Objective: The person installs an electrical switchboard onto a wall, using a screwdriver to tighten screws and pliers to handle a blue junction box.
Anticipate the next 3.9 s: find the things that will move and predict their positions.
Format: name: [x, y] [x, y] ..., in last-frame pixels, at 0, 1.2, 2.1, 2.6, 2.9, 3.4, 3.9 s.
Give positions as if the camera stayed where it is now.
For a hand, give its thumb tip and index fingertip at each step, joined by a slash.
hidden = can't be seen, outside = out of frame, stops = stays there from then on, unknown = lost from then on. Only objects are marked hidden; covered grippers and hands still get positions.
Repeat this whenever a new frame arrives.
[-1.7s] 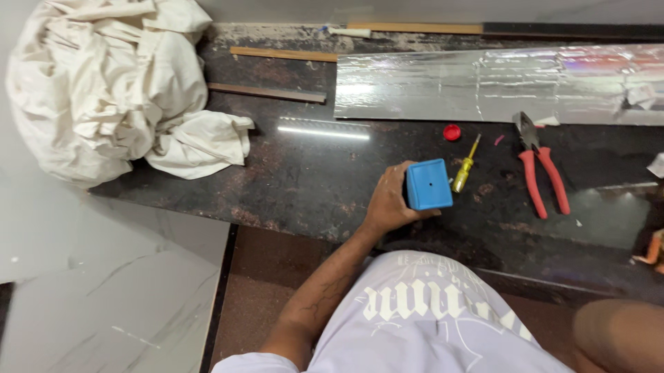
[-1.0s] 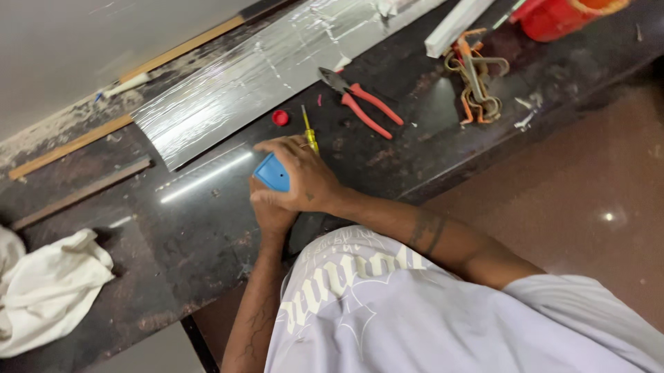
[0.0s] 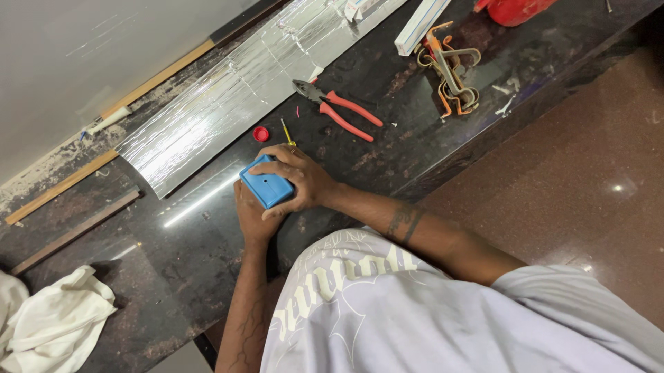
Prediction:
blue plastic junction box: [267, 183] [277, 177] [277, 177] [277, 177] [275, 173] [261, 174] [259, 176]
red-handled pliers: [331, 105] [331, 105] [331, 105] [331, 105] [331, 105] [331, 104] [328, 129]
yellow screwdriver: [288, 136] [288, 136] [288, 136] [288, 136] [292, 143] [338, 84] [335, 112]
long shiny silver sheet: [254, 78] [271, 54] [263, 37] [271, 49] stops
left hand: [290, 195]/[261, 174] [177, 145]/[186, 148] [171, 122]/[178, 126] [290, 189]/[241, 154] [286, 189]/[243, 155] [278, 188]/[228, 159] [284, 194]/[224, 163]
right hand: [268, 221]/[253, 170] [331, 131]/[343, 109] [332, 129]/[339, 104] [331, 131]/[342, 105] [286, 155]/[296, 142] [323, 113]/[339, 95] [322, 144]/[316, 138]

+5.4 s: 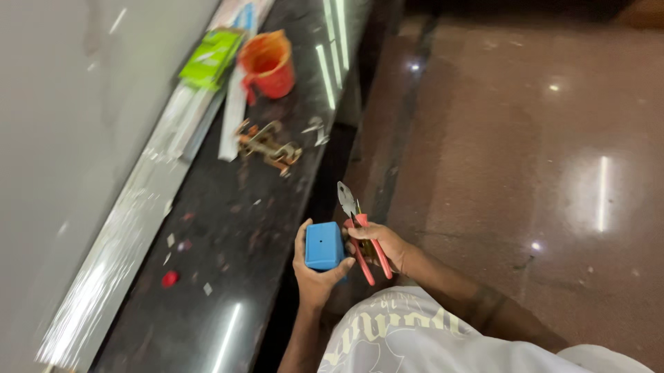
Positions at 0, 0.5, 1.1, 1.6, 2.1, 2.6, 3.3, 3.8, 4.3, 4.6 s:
blue plastic junction box: [324, 246] [467, 173] [573, 54] outside outside outside outside outside outside outside
red-handled pliers: [359, 227] [501, 177] [598, 72] outside outside outside outside outside outside outside
yellow screwdriver: [360, 220] [506, 185] hidden hidden outside outside outside outside outside outside
left hand: [352, 260]/[312, 219] [489, 194]/[470, 147] [586, 63]/[587, 31] outside outside outside outside outside outside outside
right hand: [351, 228]/[345, 229] [492, 174]/[478, 181] [590, 73]/[575, 81] outside outside outside outside outside outside outside

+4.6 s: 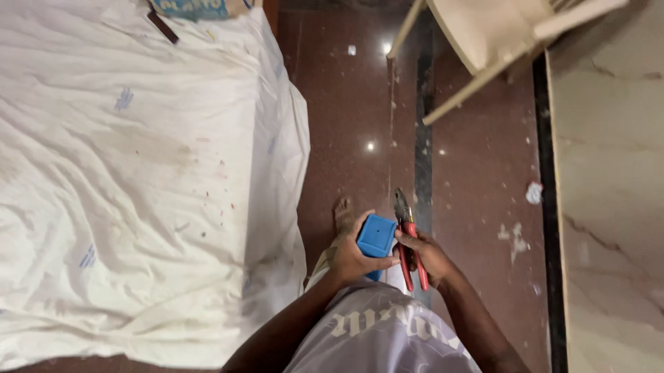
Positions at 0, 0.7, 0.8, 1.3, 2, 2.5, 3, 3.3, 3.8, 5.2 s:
blue plastic junction box: [377, 236] outside outside outside outside outside outside outside outside outside
red-handled pliers: [408, 233] [404, 9] outside outside outside outside outside outside outside outside
yellow screwdriver: [412, 238] outside outside hidden hidden hidden hidden outside outside outside
left hand: [394, 263]/[371, 209] [399, 3]/outside outside outside outside outside outside outside outside outside
right hand: [398, 231]/[395, 241] [399, 4]/[396, 20] outside outside outside outside outside outside outside outside

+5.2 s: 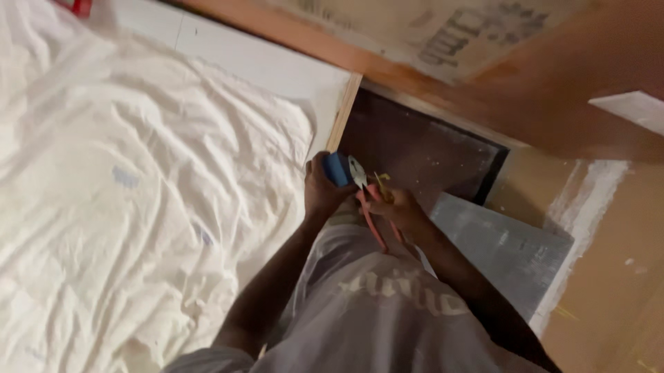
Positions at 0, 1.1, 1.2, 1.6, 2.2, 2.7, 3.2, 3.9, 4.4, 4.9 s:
blue plastic junction box: [337, 170] [434, 159] [431, 175] [395, 248] [346, 368] outside outside outside outside outside
red-handled pliers: [368, 197] [463, 170] [460, 179] [426, 237] [378, 345] outside outside outside outside outside
yellow screwdriver: [385, 191] [481, 161] [477, 167] [437, 223] [380, 333] outside outside outside outside outside
left hand: [355, 187]/[326, 153] [445, 178]/[436, 131] [445, 193]/[427, 152] [420, 252]/[376, 235] [370, 364]/[324, 367] outside outside outside outside outside
right hand: [370, 202]/[364, 196] [462, 176]/[457, 179] [461, 184]/[454, 185] [433, 249]/[418, 239] [387, 357]/[367, 344] outside outside outside outside outside

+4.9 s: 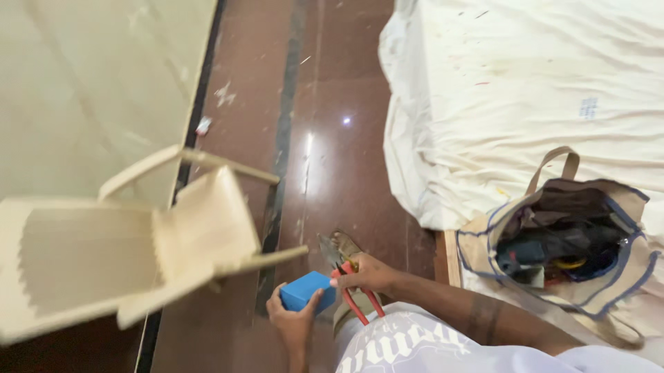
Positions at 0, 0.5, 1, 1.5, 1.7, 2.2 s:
blue plastic junction box: [308, 293] [263, 122] [225, 47] [215, 18] [190, 18] [122, 68]
red-handled pliers: [345, 274] [309, 103] [257, 18] outside outside [164, 17]
yellow screwdriver: [374, 221] [318, 96] [264, 10] outside outside [169, 9]
left hand: [319, 291]/[284, 285] [273, 123]/[245, 115] [233, 45]/[208, 46] [221, 14]/[198, 18] [199, 17]/[175, 22] [134, 63]/[108, 72]
right hand: [335, 283]/[339, 281] [296, 104]/[299, 113] [248, 17]/[254, 28] outside/[252, 4] outside [159, 20]/[165, 24]

